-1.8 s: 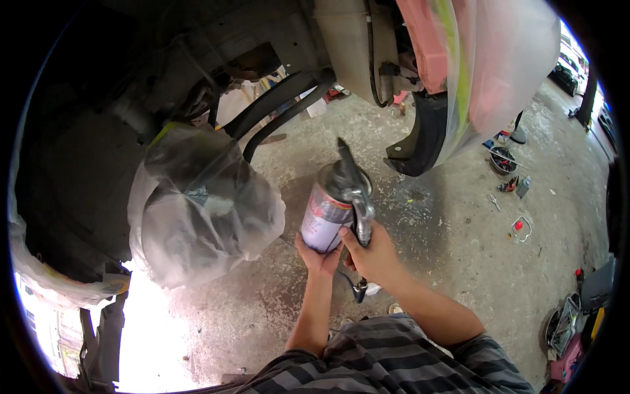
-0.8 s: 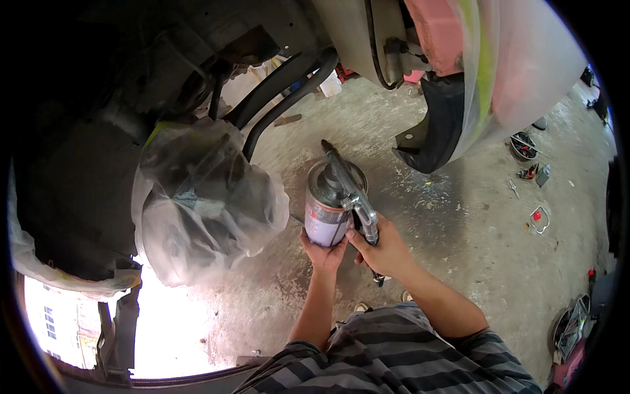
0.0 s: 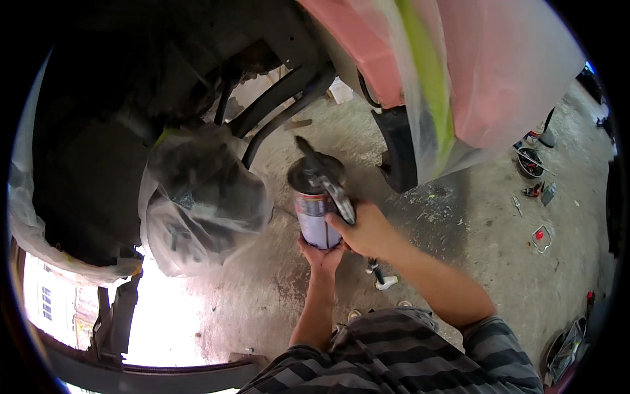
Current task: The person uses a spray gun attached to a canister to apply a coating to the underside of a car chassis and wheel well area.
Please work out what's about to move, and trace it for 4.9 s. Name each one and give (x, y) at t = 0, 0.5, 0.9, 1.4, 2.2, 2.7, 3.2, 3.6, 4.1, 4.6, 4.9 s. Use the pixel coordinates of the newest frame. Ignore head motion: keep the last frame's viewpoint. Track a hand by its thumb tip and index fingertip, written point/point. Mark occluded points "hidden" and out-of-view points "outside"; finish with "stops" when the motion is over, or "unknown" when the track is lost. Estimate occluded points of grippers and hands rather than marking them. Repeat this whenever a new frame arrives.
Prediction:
spray gun with attached coating canister: (318, 195) (325, 192) (316, 193) (336, 219) (382, 157) (391, 159) (400, 152) (389, 158) (391, 155) (366, 163) (353, 172)
left hand: (301, 231)/(315, 214) (294, 218)/(317, 202) (287, 213)/(309, 206) (296, 226)/(315, 217) (329, 186)/(340, 169) (339, 194)/(345, 176) (339, 186)/(339, 166) (333, 196)/(336, 176) (335, 188)/(337, 168) (316, 202)/(314, 182) (308, 212)/(309, 192)
right hand: (329, 220)/(337, 218) (314, 231)/(325, 223) (306, 227)/(319, 222) (336, 260)/(341, 251) (410, 179)/(405, 175) (426, 174)/(421, 172) (441, 169)/(432, 168) (427, 170)/(420, 171) (426, 168)/(419, 168) (406, 163)/(401, 163) (393, 171)/(386, 172)

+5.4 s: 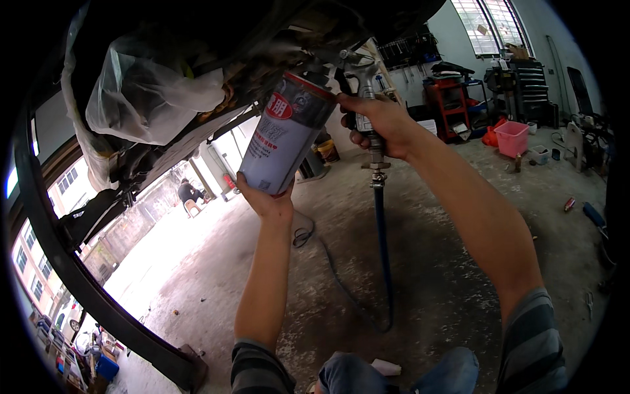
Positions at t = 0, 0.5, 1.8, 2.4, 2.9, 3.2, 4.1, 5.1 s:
spray gun with attached coating canister: (298, 115) (282, 136) (226, 157) (209, 165) (197, 179) (196, 182) (181, 191) (176, 195)
left hand: (239, 173)/(258, 159) (230, 184)/(248, 167) (204, 179)/(220, 167) (195, 188)/(210, 178) (188, 205)/(200, 194) (188, 211)/(199, 199) (171, 224)/(181, 212) (168, 225)/(180, 214)
right hand: (340, 95)/(341, 108) (314, 129)/(313, 143) (241, 156)/(244, 168) (210, 168)/(219, 170) (191, 188)/(201, 190) (194, 185)/(202, 192) (184, 194)/(193, 197) (174, 207)/(182, 211)

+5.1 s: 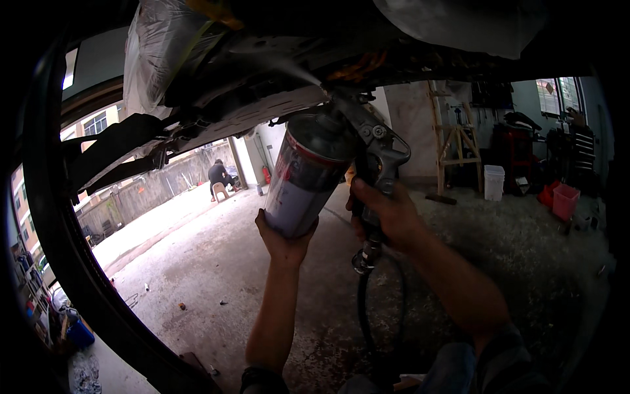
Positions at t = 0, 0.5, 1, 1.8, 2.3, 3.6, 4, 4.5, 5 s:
spray gun with attached coating canister: (317, 160) (322, 165) (340, 162) (328, 164) (323, 139) (425, 182) (431, 183) (487, 168) (524, 157)
left hand: (261, 209)/(283, 196) (249, 208)/(265, 191) (254, 208)/(262, 190) (302, 207)/(324, 193) unknown
right hand: (356, 179)/(353, 192) (358, 191)/(353, 193) (371, 188)/(371, 189) (327, 198)/(338, 175) (284, 170)/(308, 146) (468, 208)/(465, 212) (493, 209)/(480, 204) (537, 180)/(529, 186) (559, 163)/(549, 161)

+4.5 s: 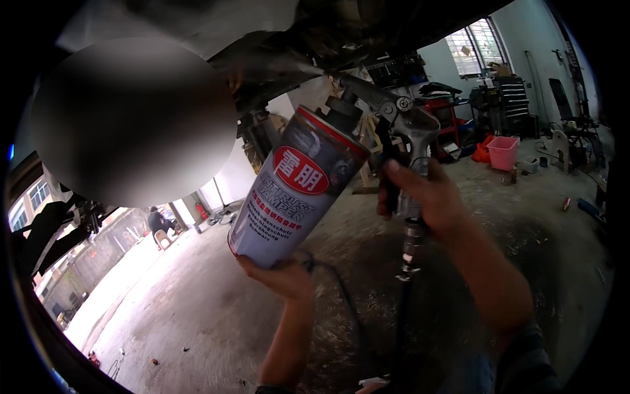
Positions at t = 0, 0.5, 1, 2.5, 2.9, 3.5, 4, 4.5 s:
spray gun with attached coating canister: (313, 172) (374, 136) (449, 102) (513, 91) (490, 94) outside hidden hidden
left hand: (234, 261)/(239, 233) (301, 257)/(273, 237) (397, 210)/(350, 186) (451, 155)/(422, 131) (376, 181)/(371, 153) (399, 60)/(432, 60) (416, 73)/(475, 66) (374, 60)/(422, 57)
right hand: (387, 164)/(381, 176) (440, 123)/(423, 125) (503, 106)/(497, 115) (563, 118)/(539, 102) (569, 141)/(550, 116) unknown

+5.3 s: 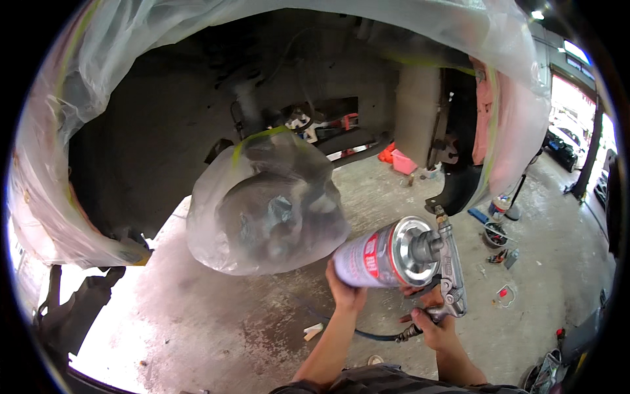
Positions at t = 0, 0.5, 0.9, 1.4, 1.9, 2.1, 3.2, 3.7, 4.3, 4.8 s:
spray gun with attached coating canister: (401, 254) (375, 280) (335, 284) (311, 265) (292, 271) (276, 259) (218, 281) (203, 288) (202, 276) (194, 258)
left hand: (327, 263)/(345, 250) (288, 313)/(299, 288) (238, 322)/(249, 278) (217, 270)/(237, 250) (206, 286)/(225, 265) (190, 286)/(208, 262) (166, 315)/(178, 294) (154, 320)/(151, 296) (154, 294)/(174, 279) (125, 291)/(137, 265)
right hand: (415, 311)/(419, 292) (422, 326)/(418, 310) (403, 329)/(399, 328) (381, 327)/(376, 312) (356, 325)/(354, 322) (350, 309)/(347, 305) (255, 324)/(262, 316) (232, 347)/(238, 337) (216, 342)/(228, 338) (222, 330)/(233, 329)

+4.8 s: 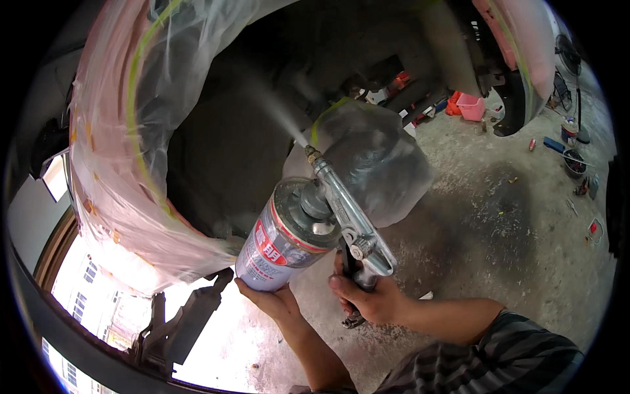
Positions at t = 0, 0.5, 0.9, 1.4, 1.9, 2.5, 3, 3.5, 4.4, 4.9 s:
spray gun with attached coating canister: (297, 230) (297, 218) (327, 199) (353, 211) (365, 220) (404, 207) (418, 223) (409, 221) (348, 240) (301, 260)
left hand: (235, 281)/(243, 258) (231, 270)/(240, 247) (243, 256)/(251, 231) (269, 272)/(272, 243) (289, 283)/(291, 256) (347, 290)/(353, 263) (364, 290)/(375, 267) (359, 295)/(366, 270) (327, 278)/(347, 258) (293, 278)/(315, 268)
right hand: (332, 281)/(341, 279) (331, 265)/(340, 266) (374, 242)/(377, 241) (410, 243)/(412, 246) (424, 248)/(425, 248) (453, 221)/(453, 217) (465, 235)/(467, 239) (462, 222)/(461, 226) (323, 286)/(337, 280) (258, 297)/(275, 292)

